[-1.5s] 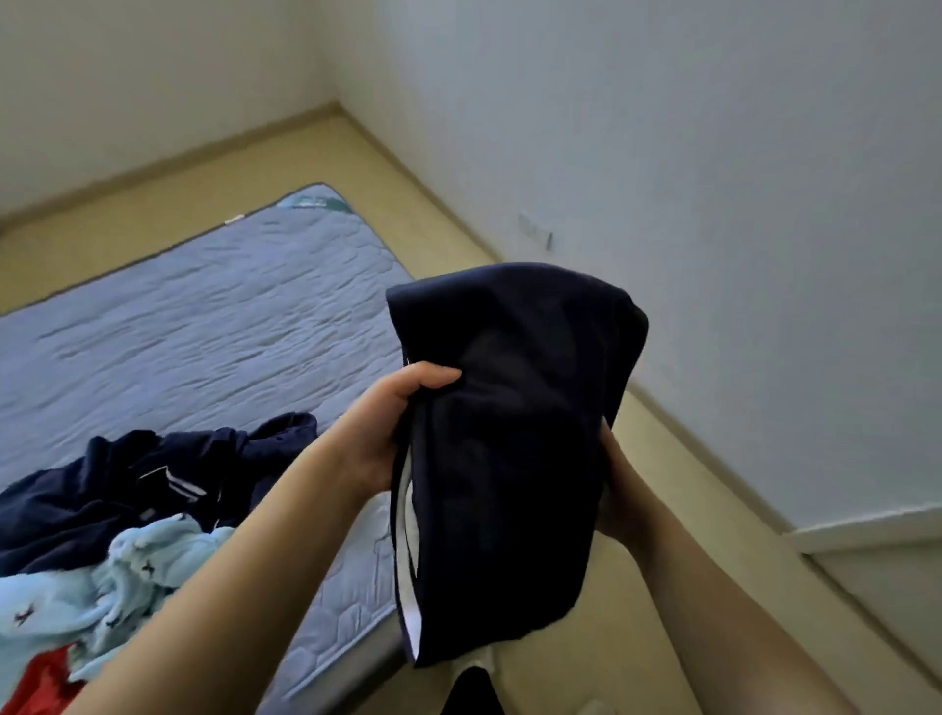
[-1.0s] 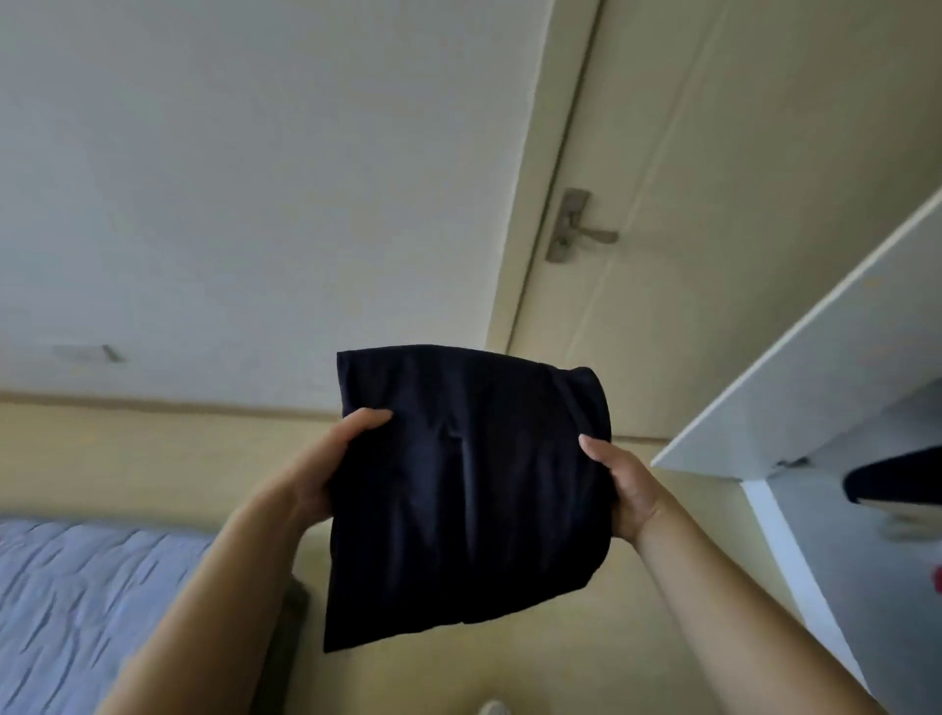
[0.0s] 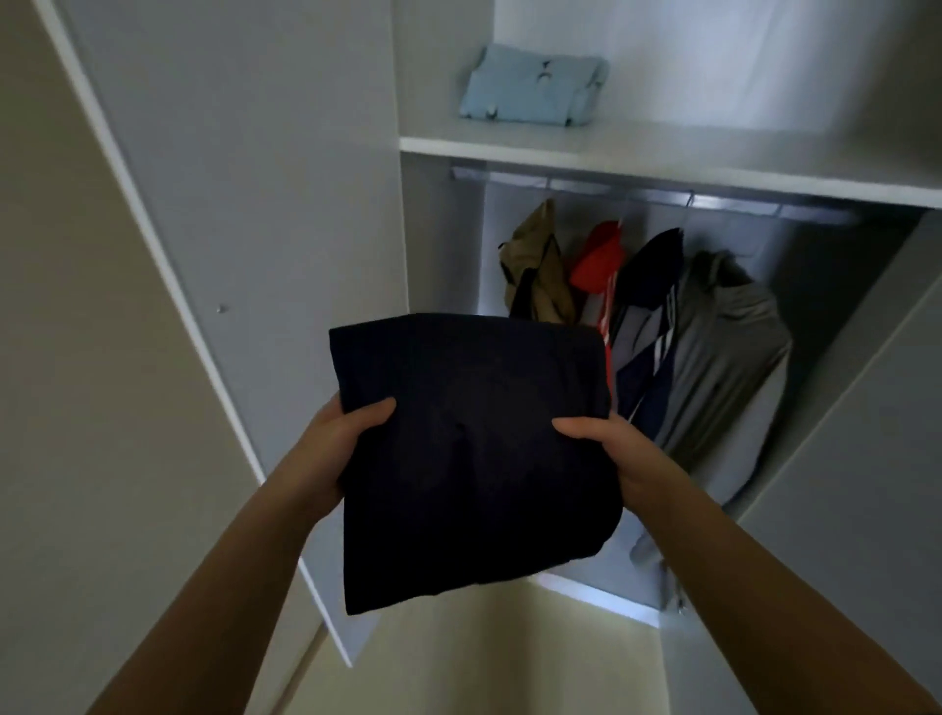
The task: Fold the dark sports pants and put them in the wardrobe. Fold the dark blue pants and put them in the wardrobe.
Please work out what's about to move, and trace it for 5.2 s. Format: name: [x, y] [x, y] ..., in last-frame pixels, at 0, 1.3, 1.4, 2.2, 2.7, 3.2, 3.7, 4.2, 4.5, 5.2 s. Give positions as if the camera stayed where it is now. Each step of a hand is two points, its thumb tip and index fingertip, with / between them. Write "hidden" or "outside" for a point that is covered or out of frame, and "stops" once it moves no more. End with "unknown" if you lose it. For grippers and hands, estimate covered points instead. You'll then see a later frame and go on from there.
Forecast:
dark navy sports pants with white stripes: [474, 454] outside outside [543, 71] [536, 76] [526, 37] hidden hidden hidden hidden
left hand: [395, 396]/[395, 370] outside outside [528, 14]/[529, 1] [536, 52]/[526, 50] [642, 47]/[638, 43] outside unknown
right hand: [545, 432]/[537, 400] outside outside [576, 44]/[593, 18] [563, 63]/[571, 57] [665, 65]/[674, 31] outside unknown

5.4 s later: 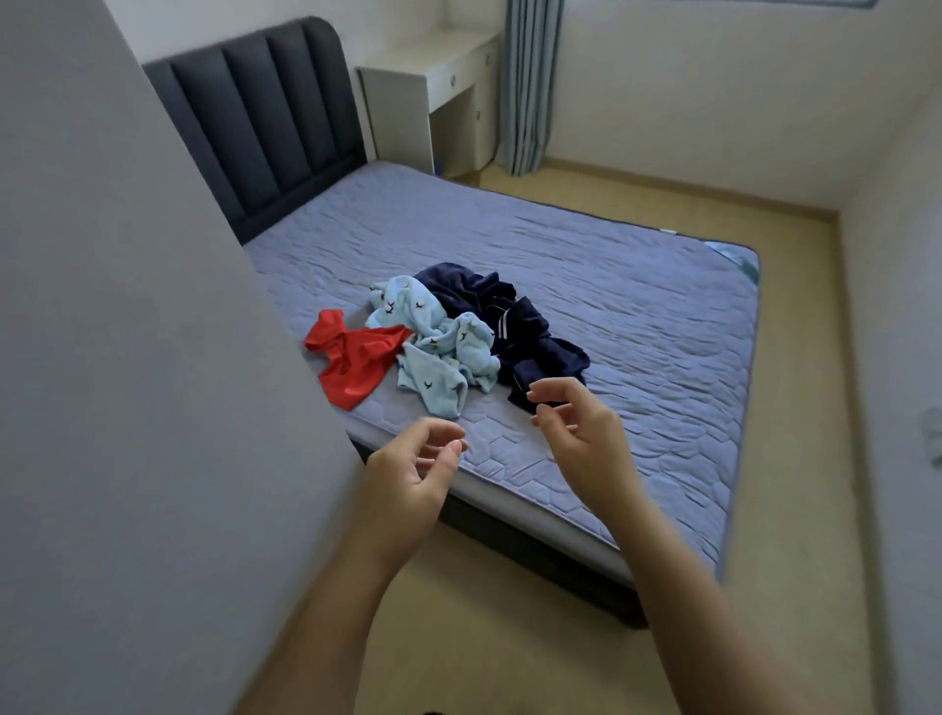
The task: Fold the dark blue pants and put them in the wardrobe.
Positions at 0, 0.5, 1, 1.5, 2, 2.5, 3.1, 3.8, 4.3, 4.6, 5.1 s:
dark navy sports pants with white stripes: [539, 354] [539, 354] [545, 381] [557, 392] [555, 425] [543, 460] [623, 367] [642, 203] [659, 137] [674, 115] [655, 118]
left hand: [458, 444]/[471, 440] [506, 357]/[511, 355] [514, 389]/[514, 388] [549, 364]/[562, 344] [538, 425]/[533, 423] [547, 419]/[567, 410] [579, 296]/[598, 296] [605, 22]/[594, 6] outside outside outside
right hand: [539, 406]/[527, 394] [547, 360]/[543, 348] [557, 403]/[558, 402] [559, 415]/[563, 416] [588, 465]/[592, 459] [563, 447]/[560, 437] [628, 319]/[617, 303] [796, 82]/[829, 52] outside outside outside

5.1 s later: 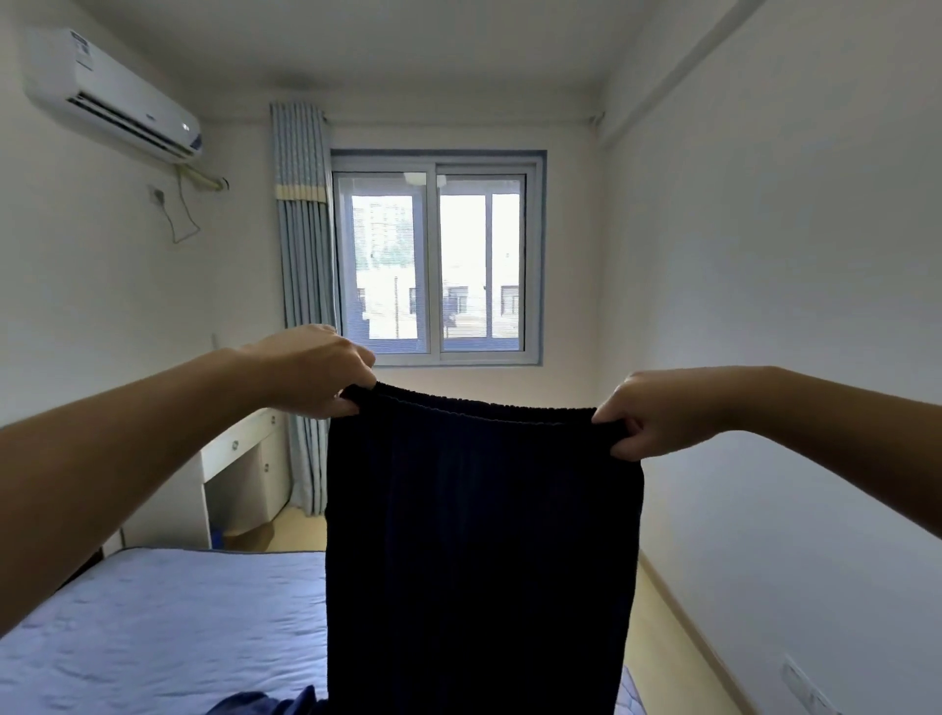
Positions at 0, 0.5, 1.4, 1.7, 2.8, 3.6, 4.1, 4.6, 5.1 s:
dark navy sports pants with white stripes: [483, 560] [492, 549] [474, 525] [469, 539] [498, 532] [522, 612] [477, 617] [453, 607] [509, 583]
left hand: [373, 408]/[369, 404] [328, 418]/[324, 420] [386, 366]/[386, 349] [374, 407]/[387, 399] [491, 382]/[490, 381] [446, 501]/[464, 496] [446, 476]/[467, 464] [404, 472]/[406, 462] [455, 510]/[440, 485]
right hand: [611, 445]/[633, 447] [630, 397]/[636, 398] [577, 380]/[586, 363] [585, 433]/[577, 424] [522, 418]/[516, 406] [546, 498]/[527, 464] [547, 514]/[524, 487] [534, 481]/[535, 485] [529, 451]/[520, 456]

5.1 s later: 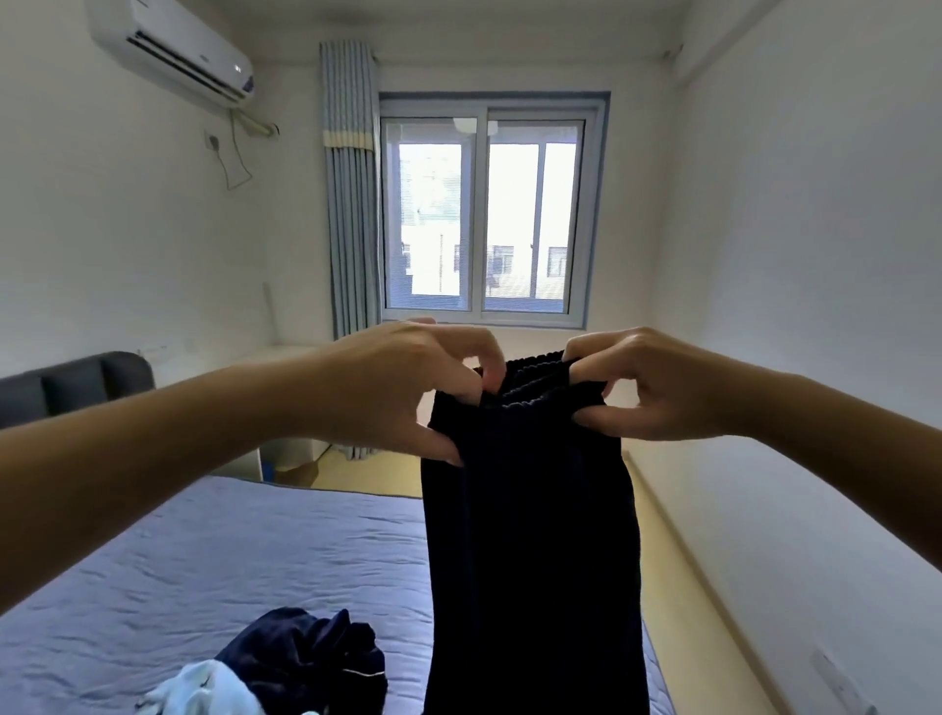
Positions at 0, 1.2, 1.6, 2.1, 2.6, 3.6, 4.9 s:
dark navy sports pants with white stripes: [533, 543] [524, 485] [546, 476] [625, 443] [687, 455] [657, 340] outside
left hand: [479, 462]/[465, 435] [485, 343]/[479, 317] [513, 331]/[534, 320] [578, 300]/[583, 311] [627, 322]/[616, 338] [633, 244]/[626, 225] outside
right hand: [566, 407]/[555, 412] [573, 357]/[581, 285] [600, 330]/[583, 324] [684, 346]/[655, 339] [742, 358]/[733, 361] [698, 250]/[701, 244] outside

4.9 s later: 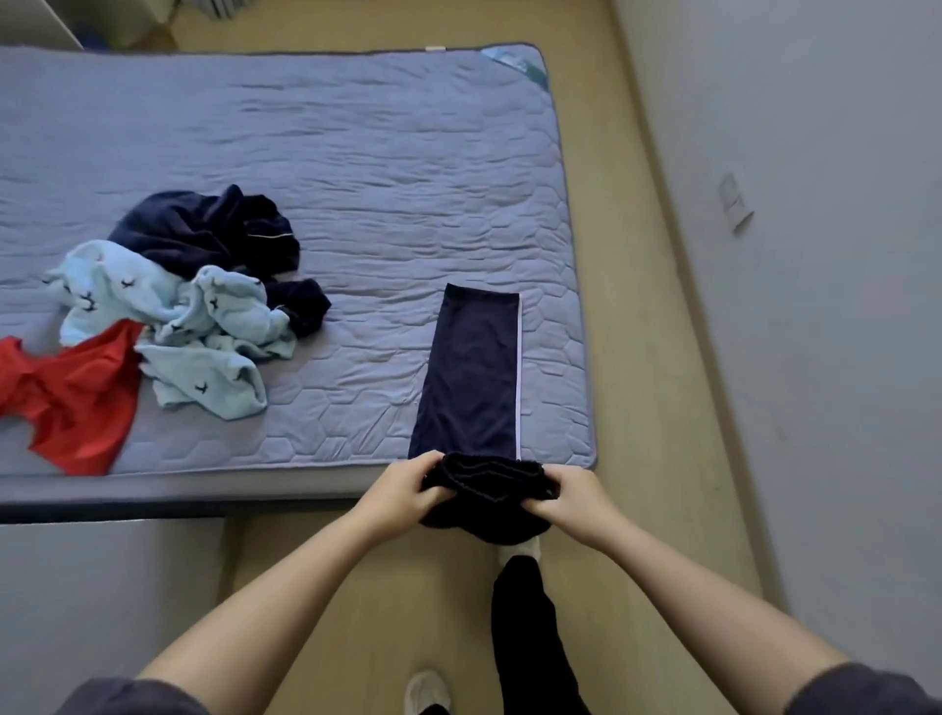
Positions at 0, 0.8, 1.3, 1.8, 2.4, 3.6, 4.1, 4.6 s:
dark navy sports pants with white stripes: [478, 427] [471, 380] [473, 381] [476, 405] [483, 338] [478, 363] [443, 393] [347, 450]
left hand: [450, 491]/[456, 477] [456, 312]/[435, 302] [435, 426]/[424, 420] [429, 485]/[424, 487] [441, 299]/[459, 309] [449, 359]/[446, 371] [401, 380]/[403, 392] [258, 482]/[284, 484]
right hand: [526, 505]/[523, 496] [511, 313]/[530, 314] [498, 434]/[499, 429] [514, 478]/[512, 478] [537, 311]/[525, 312] [504, 372]/[504, 377] [484, 388]/[479, 394] [419, 403]/[412, 420]

